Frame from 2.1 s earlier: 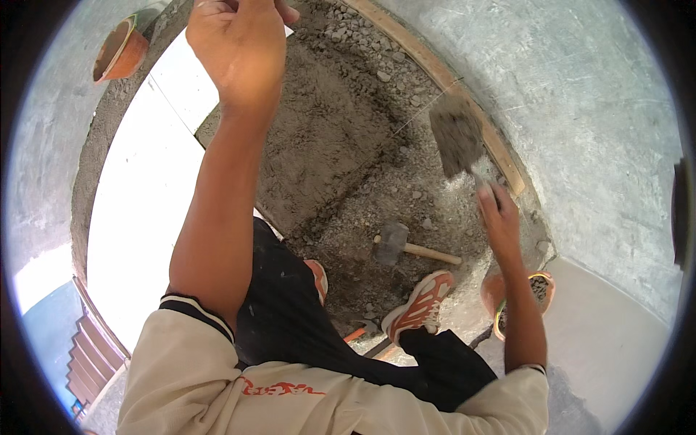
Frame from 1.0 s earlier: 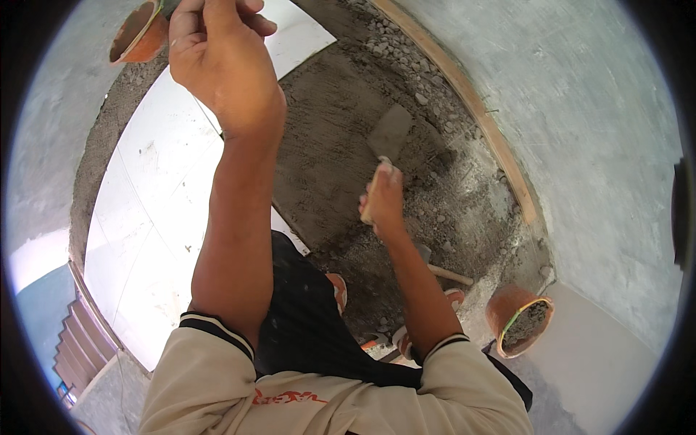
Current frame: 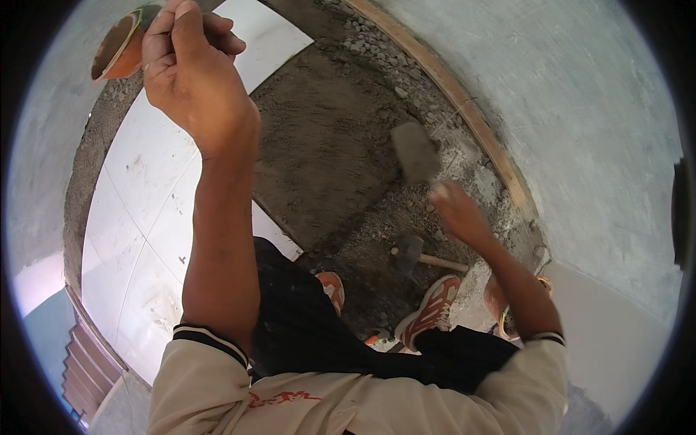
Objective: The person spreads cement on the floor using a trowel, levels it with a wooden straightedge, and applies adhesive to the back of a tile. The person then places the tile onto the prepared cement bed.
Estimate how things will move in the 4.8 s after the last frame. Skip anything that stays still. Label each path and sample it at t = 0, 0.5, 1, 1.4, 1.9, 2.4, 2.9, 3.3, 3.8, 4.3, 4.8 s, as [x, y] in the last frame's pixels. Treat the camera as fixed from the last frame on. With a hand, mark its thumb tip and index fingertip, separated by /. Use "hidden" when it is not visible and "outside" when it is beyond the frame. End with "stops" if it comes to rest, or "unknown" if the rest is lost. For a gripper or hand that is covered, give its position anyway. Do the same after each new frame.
steel trowel with wooden handle: [418, 159] [527, 328] [519, 305] [542, 284] [415, 59] [351, 50] [374, 76] [322, 66] [338, 98] [406, 169] [396, 205]
right hand: [438, 197]/[443, 187] [528, 344]/[530, 346] [521, 316]/[518, 319] [545, 310]/[545, 301] [432, 106]/[439, 86] [367, 74]/[371, 56] [385, 98]/[384, 95] [334, 78]/[329, 85] [355, 107]/[356, 112] [433, 179]/[431, 182] [426, 213]/[421, 216]

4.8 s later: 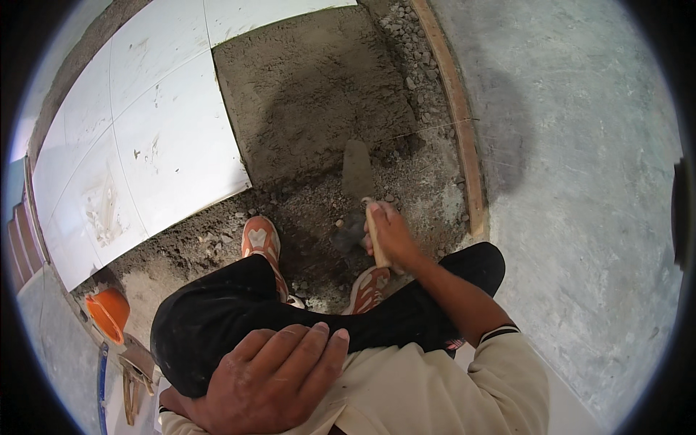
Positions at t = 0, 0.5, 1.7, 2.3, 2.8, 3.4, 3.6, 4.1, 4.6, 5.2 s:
steel trowel with wooden handle: [359, 179] [354, 158] [459, 196] hidden hidden [468, 179] [478, 194] [497, 226] [437, 203] [516, 218]
short mortar-stained wooden straightedge: hidden hidden hidden [270, 344] [238, 340] [130, 373] [75, 284] [452, 183] [439, 175] [448, 155]
left hand: [342, 373]/[339, 337] [338, 376]/[339, 339] [110, 268]/[110, 240] [242, 343]/[254, 354] [267, 336]/[265, 344] [133, 371]/[137, 373] [53, 321]/[44, 302] [445, 213]/[449, 166] [430, 197]/[436, 163] [441, 181]/[447, 161]
right hand: [384, 199]/[377, 201] [370, 183]/[366, 186] [453, 227]/[461, 210] [443, 215]/[451, 199] [440, 210]/[448, 193] [458, 208]/[459, 199] [456, 226]/[458, 213] [458, 273]/[459, 251] [411, 242]/[420, 230] [460, 277]/[482, 245]

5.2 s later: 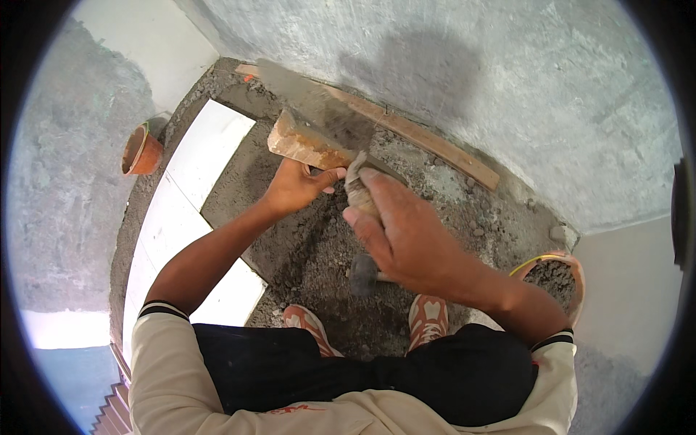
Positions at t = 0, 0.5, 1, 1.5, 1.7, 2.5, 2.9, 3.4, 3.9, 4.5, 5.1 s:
steel trowel with wooden handle: [332, 122] [375, 175] [364, 135] [442, 184] [413, 189] [429, 208] [386, 166] [380, 225] [368, 170] [361, 171] [429, 199]
short mortar-stained wooden straightedge: [326, 150] [324, 168] [326, 166] [329, 157] [320, 154] [335, 150] [340, 171] [327, 157] [324, 169] [326, 170] [341, 173]
left hand: [341, 170]/[338, 154] [335, 185]/[329, 168] [325, 187]/[319, 171] [334, 171]/[325, 147] [333, 170]/[326, 140] [335, 161]/[327, 144] [337, 176]/[330, 151] [321, 154]/[317, 144] [325, 174]/[322, 151] [333, 184]/[321, 172] [326, 192]/[316, 173]
right hand: [354, 216]/[365, 173] [388, 236]/[399, 220] [385, 224]/[389, 190] [436, 236]/[443, 225] [422, 228]/[428, 219] [432, 231]/[443, 225] [377, 215]/[394, 195] [379, 267]/[390, 245] [374, 209]/[373, 222] [384, 240]/[395, 213] [421, 243]/[430, 230]

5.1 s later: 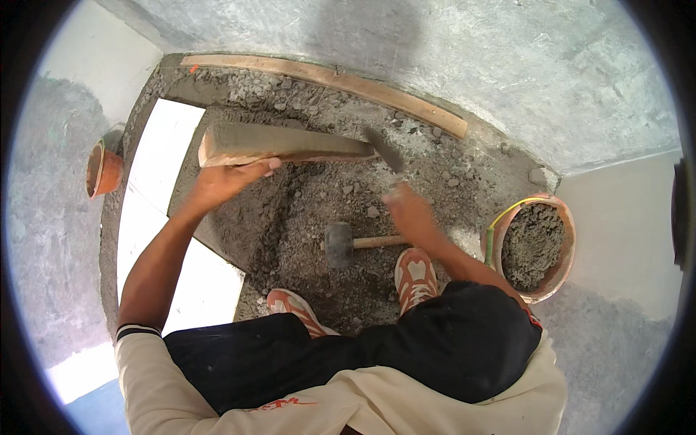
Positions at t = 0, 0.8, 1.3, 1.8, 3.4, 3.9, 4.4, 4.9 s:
steel trowel with wooden handle: [386, 154] [458, 182] [451, 205] stops
short mortar-stained wooden straightedge: [285, 144] [265, 132] [249, 130] [153, 140] [179, 173] [181, 180] [178, 181] [202, 191]
left hand: [271, 167]/[260, 150] [236, 142]/[231, 131] [182, 171]/[211, 159] [152, 247]/[162, 237] [166, 229]/[159, 223] [169, 238]/[162, 231] [166, 236]/[159, 231] [187, 253]/[180, 246]
right hand: [385, 202]/[393, 187] [439, 202]/[453, 193] [282, 122]/[285, 116] [181, 134]/[175, 117] [209, 109]/[201, 106] [214, 115]/[206, 113] [208, 115]/[200, 113] [239, 121]/[228, 121]

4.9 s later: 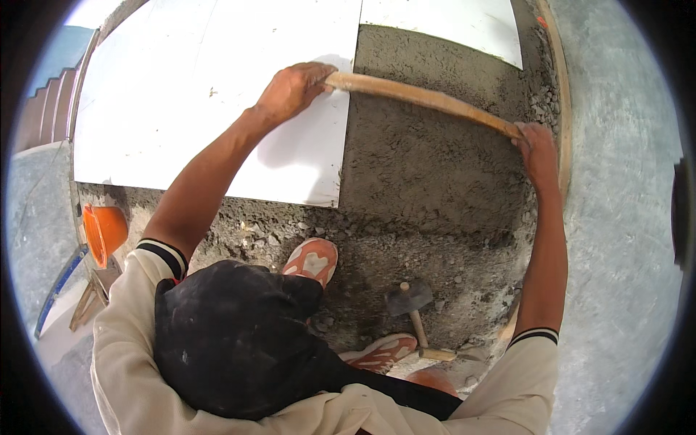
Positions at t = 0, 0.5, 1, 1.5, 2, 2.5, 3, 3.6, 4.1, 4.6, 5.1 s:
steel trowel with wooden handle: [454, 356] [454, 356] [454, 356] [454, 356] [454, 356] [454, 356] [454, 356] [454, 356] [454, 356] [462, 348] [501, 255]
short mortar-stained wooden straightedge: [430, 99] [436, 55] [429, 64] [423, 141] [423, 167] [422, 125] [433, 158] [424, 148] [424, 185] [396, 96] [341, 46]
left hand: [324, 87]/[331, 71] [340, 49]/[342, 33] [335, 62]/[336, 44] [321, 143]/[327, 122] [323, 158]/[327, 139] [324, 118]/[328, 97] [325, 143]/[331, 122] [321, 137]/[329, 117] [332, 171]/[332, 156] [301, 112]/[317, 117] [268, 78]/[287, 75]
right hand: [520, 140]/[519, 124] [527, 101]/[526, 84] [522, 100]/[521, 83] [521, 164]/[519, 147] [521, 190]/[522, 173] [516, 159]/[518, 143] [516, 192]/[521, 177] [514, 181]/[517, 165] [464, 305]/[465, 306] [446, 342]/[441, 348] [483, 279]/[497, 274]

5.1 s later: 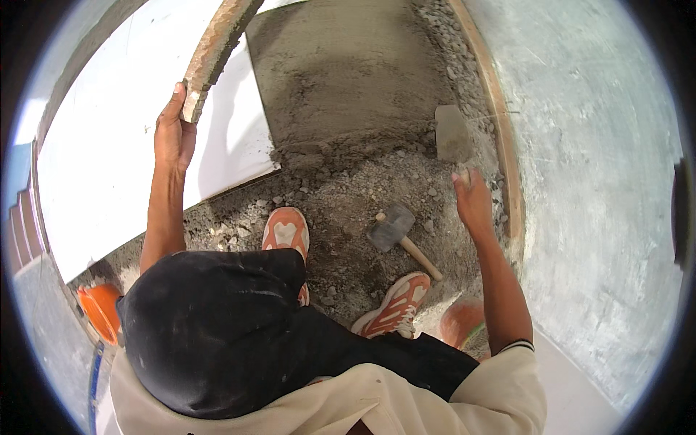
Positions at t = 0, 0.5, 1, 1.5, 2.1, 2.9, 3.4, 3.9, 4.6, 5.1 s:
steel trowel with wooden handle: [454, 142] [335, 104] [306, 84] [273, 19] [345, 129] [292, 42] [364, 21] [307, 120] [295, 106] [274, 127]
short mortar-stained wooden straightedge: [225, 36] [188, 61] [173, 71] [163, 80] [171, 71] [191, 60] [194, 56] [195, 69] [209, 64] [208, 59]
left hand: [177, 83]/[194, 79] [150, 102]/[170, 92] [141, 109]/[159, 104] [134, 120]/[151, 113] [138, 114]/[155, 108] [150, 118]/[165, 115] [150, 111]/[168, 107] [162, 107]/[177, 105] [169, 108]/[185, 105] [172, 94]/[189, 91]
right hand: [453, 177]/[466, 169] [379, 142]/[385, 129] [372, 84]/[373, 71] [324, 22]/[337, 23] [405, 137]/[407, 123] [345, 58]/[356, 58] [389, 48]/[401, 54] [359, 146]/[369, 135] [360, 112]/[367, 101] [297, 159]/[309, 161]

